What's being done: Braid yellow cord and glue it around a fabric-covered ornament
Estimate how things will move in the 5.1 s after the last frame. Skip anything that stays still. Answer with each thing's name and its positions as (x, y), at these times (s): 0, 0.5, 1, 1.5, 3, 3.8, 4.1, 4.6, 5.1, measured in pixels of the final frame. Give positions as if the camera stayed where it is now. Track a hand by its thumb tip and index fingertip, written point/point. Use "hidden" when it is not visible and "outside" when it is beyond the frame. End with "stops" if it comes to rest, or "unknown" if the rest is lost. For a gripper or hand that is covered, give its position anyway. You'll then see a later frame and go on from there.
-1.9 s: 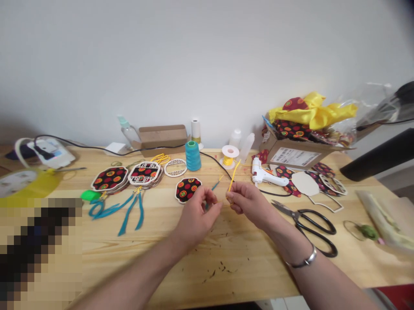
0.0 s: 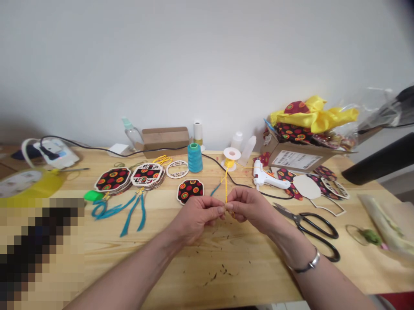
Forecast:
yellow cord: (226, 196) (221, 193) (214, 190) (215, 190) (228, 191) (231, 187) (226, 190) (222, 192) (222, 192)
left hand: (227, 209)/(227, 212) (224, 201)/(224, 206) (218, 193)/(219, 200) (217, 194)/(217, 202) (224, 201)/(225, 206) (223, 209)/(229, 211) (224, 211)/(229, 212) (227, 206)/(228, 200) (223, 205)/(228, 209)
right hand: (225, 205)/(230, 206) (226, 201)/(224, 204) (227, 207)/(227, 214) (219, 222)/(219, 222) (224, 200)/(230, 205) (229, 193)/(231, 199) (225, 196)/(230, 201) (224, 200)/(226, 206) (224, 200)/(226, 206)

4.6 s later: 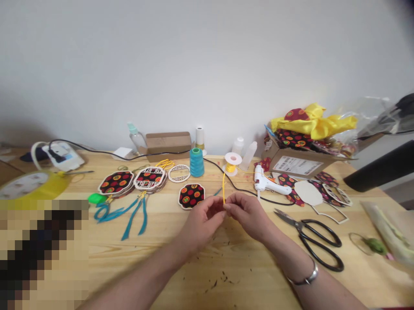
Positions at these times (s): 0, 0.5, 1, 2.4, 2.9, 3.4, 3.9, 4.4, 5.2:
yellow cord: (224, 196) (224, 197) (223, 197) (226, 203) (225, 202) (225, 208) (221, 201) (218, 198) (231, 196)
left hand: (229, 211)/(229, 205) (224, 210)/(230, 214) (222, 211)/(228, 198) (229, 212)/(228, 217) (228, 212)/(228, 217) (224, 206)/(224, 211) (220, 200)/(220, 204) (218, 198)/(219, 206) (228, 209)/(230, 215)
right hand: (225, 205)/(227, 211) (226, 205)/(228, 211) (226, 205)/(229, 211) (227, 207)/(231, 212) (226, 207)/(230, 211) (226, 205)/(224, 208) (228, 208)/(228, 215) (223, 222)/(221, 223) (225, 202)/(232, 207)

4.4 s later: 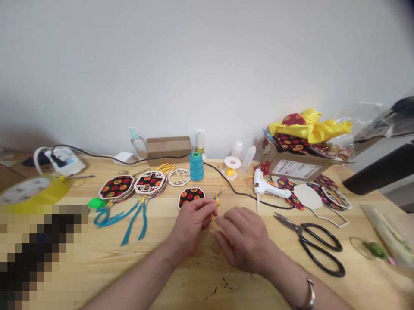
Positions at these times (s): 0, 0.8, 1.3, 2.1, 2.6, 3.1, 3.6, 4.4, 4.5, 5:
yellow cord: (217, 202) (231, 200) (229, 201) (233, 195) (230, 197) (228, 201) (226, 203) stops
left hand: (218, 202)/(219, 210) (228, 213)/(230, 219) (226, 212)/(226, 220) (226, 216)/(228, 219) (225, 212)/(222, 209) (226, 214)/(229, 218) (227, 214)/(228, 219) (226, 216)/(227, 220) (227, 215)/(227, 220) (228, 217)/(228, 223)
right hand: (222, 226)/(221, 228) (225, 206)/(232, 211) (226, 211)/(230, 215) (232, 204)/(232, 209) (227, 207)/(231, 212) (227, 211)/(231, 218) (226, 211)/(231, 214) (227, 214)/(231, 215) stops

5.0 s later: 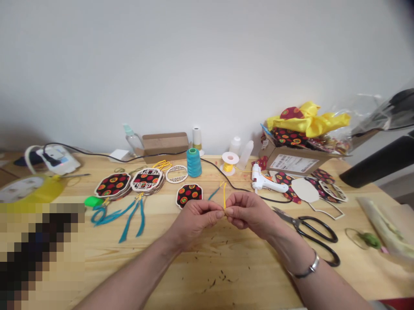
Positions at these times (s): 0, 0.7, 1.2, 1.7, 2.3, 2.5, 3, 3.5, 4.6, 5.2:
yellow cord: (224, 201) (220, 204) (217, 198) (216, 198) (225, 196) (228, 196) (226, 198) (226, 197) (231, 194) (229, 196)
left hand: (225, 213)/(225, 218) (221, 206)/(221, 213) (218, 201)/(220, 205) (216, 199)/(218, 203) (223, 205)/(223, 213) (224, 206)/(225, 215) (225, 208)/(226, 214) (222, 206)/(221, 217) (227, 217)/(227, 223) (224, 215)/(228, 224)
right hand: (225, 211)/(229, 212) (225, 209)/(224, 207) (226, 203)/(229, 209) (221, 219)/(217, 220) (222, 198)/(223, 209) (222, 198)/(228, 209) (218, 207)/(219, 204) (221, 207)/(219, 207) (228, 203)/(230, 209) (223, 202)/(228, 207)

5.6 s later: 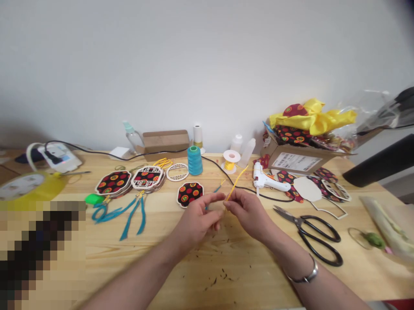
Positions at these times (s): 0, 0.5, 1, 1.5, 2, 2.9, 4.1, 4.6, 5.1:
yellow cord: (230, 193) (228, 195) (228, 196) (228, 198) (228, 198) (219, 193) (231, 194) (225, 197) (231, 194)
left hand: (225, 210)/(224, 195) (228, 211)/(232, 211) (226, 210)/(227, 213) (228, 212)/(228, 215) (227, 211)/(228, 213) (219, 198)/(220, 204) (226, 207)/(227, 213) (225, 204)/(227, 207) (225, 205)/(226, 212)

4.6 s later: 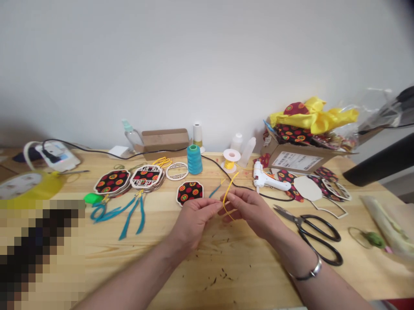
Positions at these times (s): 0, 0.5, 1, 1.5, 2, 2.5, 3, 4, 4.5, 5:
yellow cord: (225, 197) (231, 194) (231, 194) (232, 196) (231, 192) (233, 191) (234, 187) (223, 188) (223, 187) (224, 194)
left hand: (225, 204)/(227, 207) (225, 204)/(226, 211) (226, 205)/(229, 211) (223, 203)/(222, 211) (222, 201)/(223, 206) (224, 211)/(231, 217) (223, 205)/(217, 192) (226, 221)/(228, 213) (222, 204)/(221, 210) (223, 209)/(223, 212)
right hand: (225, 197)/(223, 204) (223, 202)/(229, 207) (225, 199)/(228, 208) (223, 205)/(224, 207) (229, 199)/(231, 206) (226, 199)/(230, 204) (227, 199)/(231, 206) (220, 205)/(221, 211) (220, 199)/(223, 205) (219, 205)/(226, 208)

